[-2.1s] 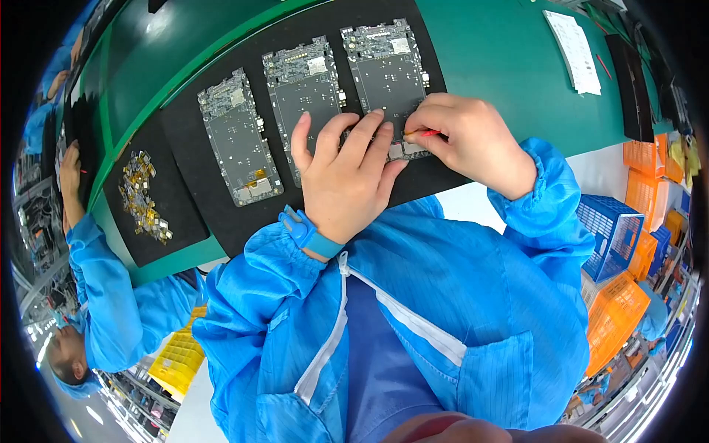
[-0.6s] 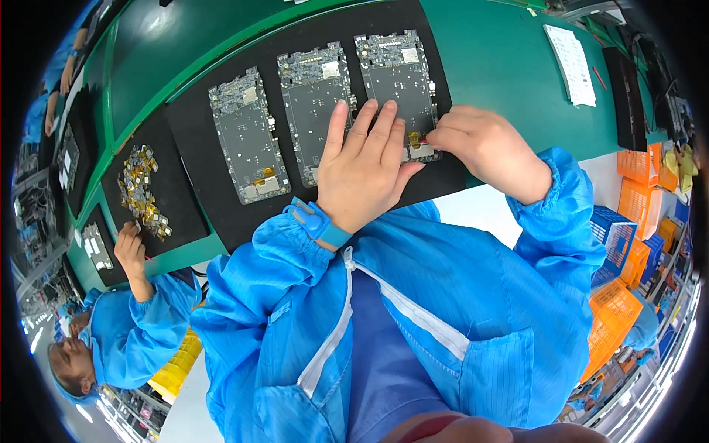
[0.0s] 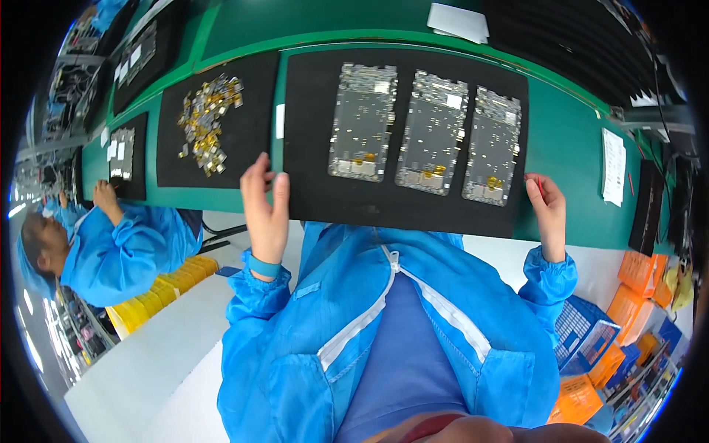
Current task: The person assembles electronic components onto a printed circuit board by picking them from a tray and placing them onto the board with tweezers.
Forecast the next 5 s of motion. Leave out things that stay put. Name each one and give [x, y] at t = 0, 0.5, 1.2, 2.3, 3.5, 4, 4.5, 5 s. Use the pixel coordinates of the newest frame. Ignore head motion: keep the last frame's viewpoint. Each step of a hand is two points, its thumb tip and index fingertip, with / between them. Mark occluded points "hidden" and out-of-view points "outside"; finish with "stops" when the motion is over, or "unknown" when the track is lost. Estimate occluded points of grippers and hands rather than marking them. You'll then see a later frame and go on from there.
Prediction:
red pointed tool: [536, 184] [503, 149] [419, 84] [405, 80] hidden [457, 98] [477, 94] [481, 98]
dark circuit board: [362, 122] [362, 122] [362, 122] [375, 132] [361, 138] [364, 150] stops
white card: [459, 21] [459, 21] outside [322, 131] [301, 129] stops
white card: hidden hidden [453, 19] [453, 19] [454, 20] [354, 98] [368, 106] [379, 116]
left hand: [285, 178]/[265, 156] [407, 24]/[396, 20] outside [297, 137]/[297, 105] [345, 94]/[344, 74] [341, 108]/[341, 80] [358, 115]/[359, 80] [365, 127]/[370, 91]
right hand: [529, 181]/[525, 175] [500, 71]/[506, 73] [396, 98]/[402, 76] [378, 108]/[375, 72] [473, 33]/[471, 31] [438, 120]/[442, 72] [455, 114]/[442, 72] [454, 115]/[445, 75]

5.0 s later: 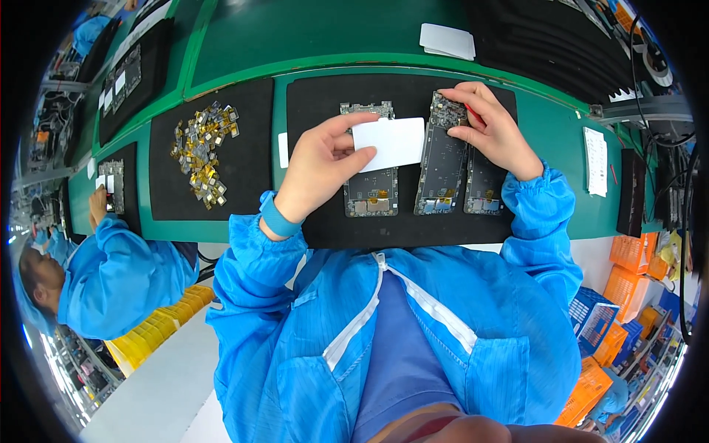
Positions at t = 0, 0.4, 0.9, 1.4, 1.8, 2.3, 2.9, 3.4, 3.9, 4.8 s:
red pointed tool: [476, 116] [472, 113] [471, 113] [444, 111] [462, 116] [483, 123] [505, 131] hidden hidden hidden
dark circuit board: [485, 181] [485, 181] [485, 181] [485, 181] [485, 181] [485, 181] [484, 163] [491, 162] [488, 167] [495, 157]
white card: [446, 40] [446, 40] [446, 40] [446, 40] [443, 41] [443, 40] [416, 122] [440, 138] [444, 157] [466, 137]
left hand: [371, 152]/[372, 116] [367, 148]/[366, 111] [371, 161]/[373, 124] [384, 164]/[378, 120] [367, 133]/[364, 109] [385, 120]/[381, 102] [411, 118]/[411, 100] [442, 135]/[443, 114] [452, 152]/[459, 134] [335, 214]/[297, 195]
right hand: [451, 133]/[441, 95] [452, 135]/[441, 96] [451, 135]/[439, 96] [441, 137]/[423, 99] [454, 56]/[456, 51] [457, 54]/[454, 52] [486, 141]/[489, 112] [497, 139]/[499, 110] [493, 143]/[496, 116] [511, 170]/[511, 166]

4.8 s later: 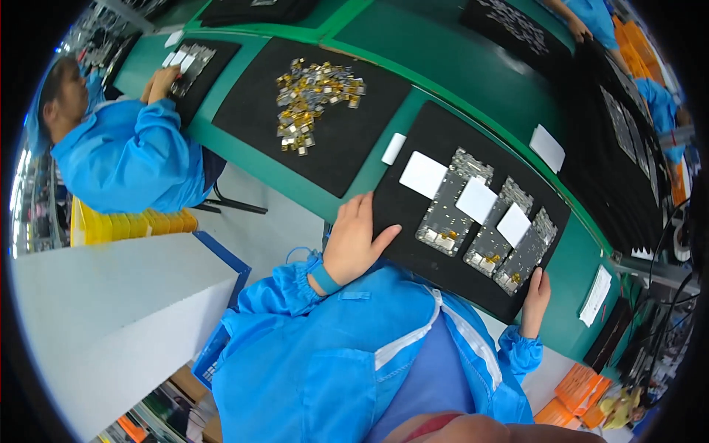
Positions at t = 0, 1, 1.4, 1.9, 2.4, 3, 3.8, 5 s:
dark circuit board: [452, 202] [453, 195] [428, 161] [300, 37] [185, 48] [134, 16] hidden hidden
dark circuit board: [495, 228] [495, 225] [490, 194] [376, 45] [230, 42] [151, 8] hidden hidden
dark circuit board: [526, 253] [528, 250] [532, 227] [448, 74] [281, 36] outside hidden hidden
white card: [423, 175] [430, 163] [394, 125] [261, 25] [161, 50] [123, 19] hidden hidden
white card: [476, 200] [475, 194] [458, 158] [326, 22] [197, 37] [138, 11] hidden hidden
white card: [513, 225] [518, 220] [515, 193] [401, 40] [242, 27] [155, 3] hidden hidden
black foam tray: [471, 214] [470, 206] [452, 173] [347, 61] [231, 49] outside outside hidden
black foam tray with circuit boards: hidden outside outside outside outside outside outside [460, 58]
stack of black foam trays: hidden outside outside outside outside outside outside [460, 65]
dark circuit board with white card: hidden outside outside outside outside outside outside [503, 83]
left hand: [394, 227]/[370, 191] [404, 199]/[401, 178] [360, 163]/[371, 148] [224, 116]/[253, 84] [235, 117]/[263, 106] [209, 68]/[228, 59] [214, 16]/[220, 14] [383, 62]/[383, 70]
right hand: [534, 269]/[533, 266] [545, 260]/[535, 258] [555, 242]/[544, 240] [485, 91]/[481, 96] [302, 30]/[327, 42] outside outside [526, 128]/[540, 124]

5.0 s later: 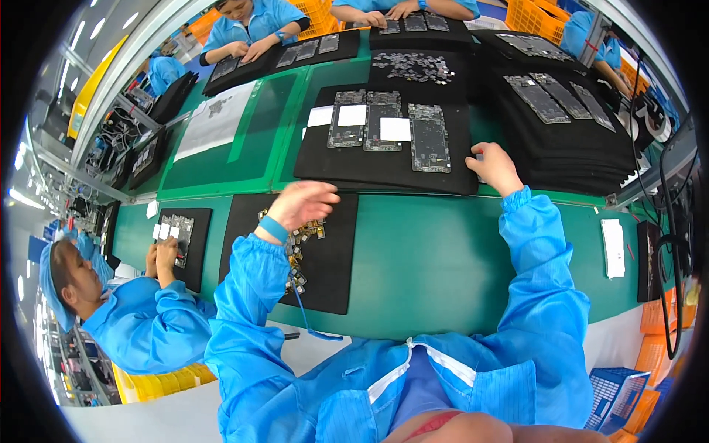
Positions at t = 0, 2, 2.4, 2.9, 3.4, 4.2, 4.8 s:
red pointed tool: hidden hidden hidden hidden [423, 272] [434, 259] [433, 266]
black foam tray with circuit boards: [385, 137] [446, 262] stops
dark circuit board with white card: [429, 137] [496, 254] stops
small component with gold flex cable: hidden hidden hidden hidden [392, 282] [421, 270] [422, 276]
left hand: [326, 187]/[330, 189] [295, 236]/[290, 234] [274, 238]/[275, 232] [272, 248]/[272, 236] [392, 289]/[406, 283] [397, 270]/[406, 266] [418, 295]/[416, 272]
right hand: [468, 162]/[478, 148] [476, 285]/[474, 277] [451, 304]/[448, 294] [447, 308]/[445, 299] [401, 282]/[395, 273] [428, 270]/[428, 266] [430, 272]/[428, 268]

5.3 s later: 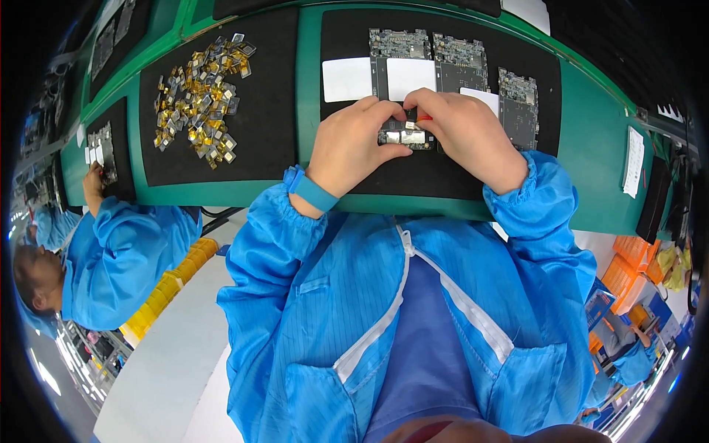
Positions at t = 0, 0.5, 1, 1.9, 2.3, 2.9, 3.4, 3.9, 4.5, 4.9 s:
red pointed tool: [425, 117] [423, 119] [420, 121] [415, 117] [477, 136] [481, 170] [496, 183] [497, 169] [484, 130] [467, 132]
dark circuit board with white card: [518, 111] [518, 111] [518, 111] [518, 111] [518, 111] [518, 111] [518, 111] [518, 111] [533, 106] [533, 104]
small component with gold flex cable: hidden hidden hidden hidden [458, 134] [482, 159] [484, 190] [482, 173] [477, 132] [466, 136]
small component with gold flex cable: hidden hidden hidden hidden [409, 138] [436, 160] hidden hidden hidden hidden
small component with gold flex cable: hidden hidden hidden hidden [416, 152] [441, 175] hidden hidden hidden hidden
left hand: [404, 149]/[400, 117] [405, 152]/[398, 106] [402, 162]/[395, 110] [404, 157]/[397, 108] [403, 84]/[452, 114] [446, 110]/[460, 136] [470, 184]/[475, 172] [468, 174]/[471, 164] [430, 164]/[451, 142] [447, 160]/[447, 131]
right hand: [420, 118]/[416, 105] [438, 112]/[442, 97] [430, 119]/[433, 112] [427, 116]/[425, 110] [457, 151]/[457, 124] [474, 173]/[476, 155] [489, 196]/[484, 184] [479, 183]/[474, 166] [480, 132]/[478, 125] [472, 134]/[475, 129]

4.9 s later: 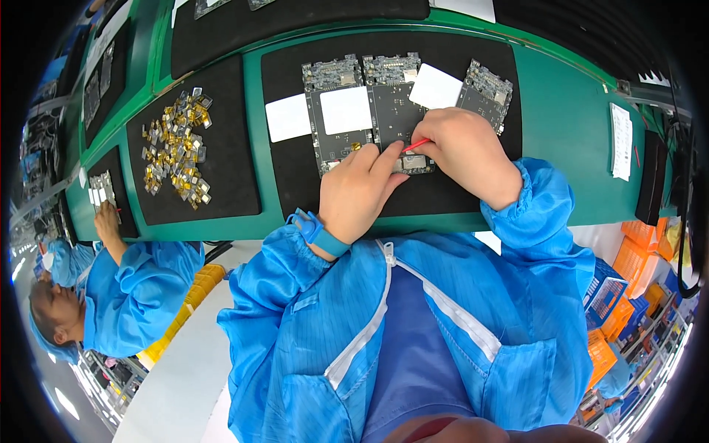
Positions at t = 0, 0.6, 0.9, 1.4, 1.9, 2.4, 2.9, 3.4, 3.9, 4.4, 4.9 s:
red pointed tool: [418, 145] [419, 144] [418, 150] [466, 125] [467, 177] [513, 155] [477, 144] [470, 156] [486, 152] [472, 161] [465, 166]
small component with gold flex cable: hidden hidden hidden [372, 166] [444, 178] [483, 159] [463, 150] [461, 159] [473, 159] [469, 162] hidden
small component with gold flex cable: hidden hidden hidden [372, 181] [439, 193] hidden hidden hidden hidden hidden [400, 176]
left hand: [400, 177]/[395, 148] [406, 179]/[398, 131] [405, 179]/[398, 131] [368, 118]/[420, 133] [433, 114]/[479, 155] [479, 163]/[477, 156] [447, 177]/[453, 143] [448, 176]/[458, 154] [449, 180]/[456, 152] [452, 179]/[457, 151] [359, 105]/[425, 119]
right hand: [423, 146]/[426, 140] [428, 143]/[435, 132] [424, 152]/[429, 141] [446, 150]/[454, 136] [454, 174]/[454, 163] [489, 165]/[484, 153] [474, 150]/[475, 145] [478, 160]/[477, 155] [485, 157]/[492, 146] [478, 162]/[482, 157] [442, 185]/[440, 163]

